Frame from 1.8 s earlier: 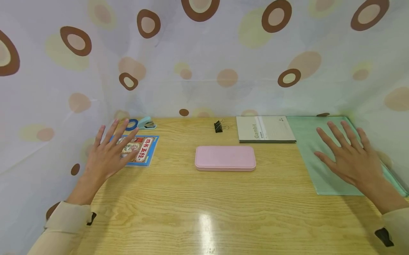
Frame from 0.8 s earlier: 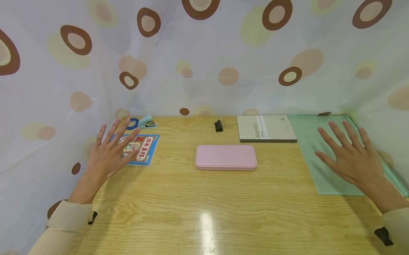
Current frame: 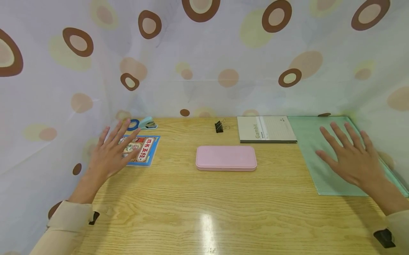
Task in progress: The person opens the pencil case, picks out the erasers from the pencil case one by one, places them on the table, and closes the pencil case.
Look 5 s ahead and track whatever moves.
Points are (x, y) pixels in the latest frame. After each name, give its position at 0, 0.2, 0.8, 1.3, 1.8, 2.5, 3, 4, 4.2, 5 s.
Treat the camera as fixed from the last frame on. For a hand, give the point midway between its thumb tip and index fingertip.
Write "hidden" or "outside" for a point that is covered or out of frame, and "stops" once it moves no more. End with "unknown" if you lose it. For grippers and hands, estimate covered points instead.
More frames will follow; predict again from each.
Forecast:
left hand: (147, 140) (150, 139) (175, 143) (197, 152) (209, 156) (211, 154) stops
right hand: (318, 139) (316, 138) (270, 150) (240, 160) (233, 162) (230, 159) (229, 156) stops

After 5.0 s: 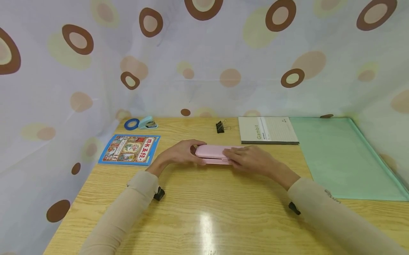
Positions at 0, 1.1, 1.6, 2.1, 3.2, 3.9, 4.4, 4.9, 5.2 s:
dusty pink eraser: hidden (237, 153) (237, 153) (237, 153) (237, 153) (242, 149) (263, 144) (265, 149) (266, 150)
right hand: (231, 156) (251, 141) (254, 125) (256, 134) (240, 151) (242, 147) (263, 143) (265, 147) (266, 144)

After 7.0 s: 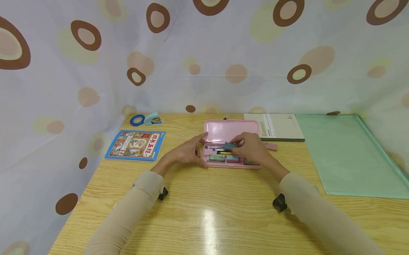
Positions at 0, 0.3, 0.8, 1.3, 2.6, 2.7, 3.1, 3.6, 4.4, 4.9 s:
dark blue eraser: (230, 146) (246, 142) (275, 141) (288, 147) stops
pale green eraser: (253, 159) (253, 159) (253, 159) (253, 159) (252, 159) (252, 159) (253, 159) (265, 149) (269, 152) hidden
right hand: (235, 146) (250, 142) (278, 141) (290, 144) (258, 155) (257, 157) (257, 159) (268, 149) (273, 150) (262, 154)

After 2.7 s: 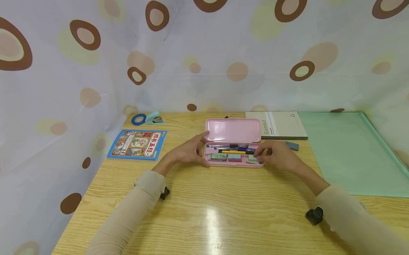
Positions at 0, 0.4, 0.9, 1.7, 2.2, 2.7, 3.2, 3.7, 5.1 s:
pale green eraser: (254, 158) (255, 158) (267, 148) (271, 151) hidden hidden hidden hidden (273, 151)
pale gray-green eraser: (252, 161) (252, 161) (252, 161) (252, 161) (252, 161) (252, 161) (251, 161) (254, 158) (292, 153)
right hand: (259, 156) (259, 158) (270, 148) (275, 148) (264, 153) (257, 160) (256, 159) (260, 156) (296, 149)

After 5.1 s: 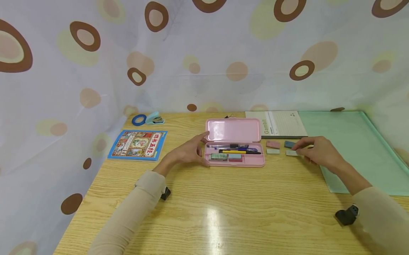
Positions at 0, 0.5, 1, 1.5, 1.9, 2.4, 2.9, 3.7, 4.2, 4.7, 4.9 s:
light blue eraser: (235, 156) (235, 156) (235, 156) (234, 156) (238, 155) (263, 151) (277, 157) stops
right hand: (296, 149) (287, 146) (258, 150) (240, 155) (244, 154) (267, 151) (281, 157) (269, 152) (247, 157) (241, 161) (242, 159)

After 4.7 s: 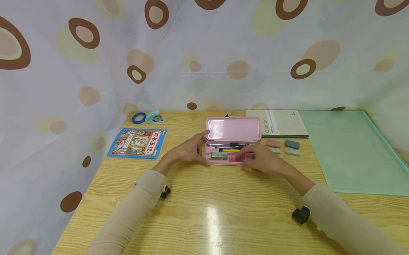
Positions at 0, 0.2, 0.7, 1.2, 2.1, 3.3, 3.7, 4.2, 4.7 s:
bright pink-red eraser: (235, 158) (234, 158) (235, 158) (240, 157) (287, 153) hidden (294, 159) stops
right hand: (242, 160) (242, 159) (240, 157) (244, 153) (289, 151) (271, 148) (245, 151) (229, 153) (234, 154)

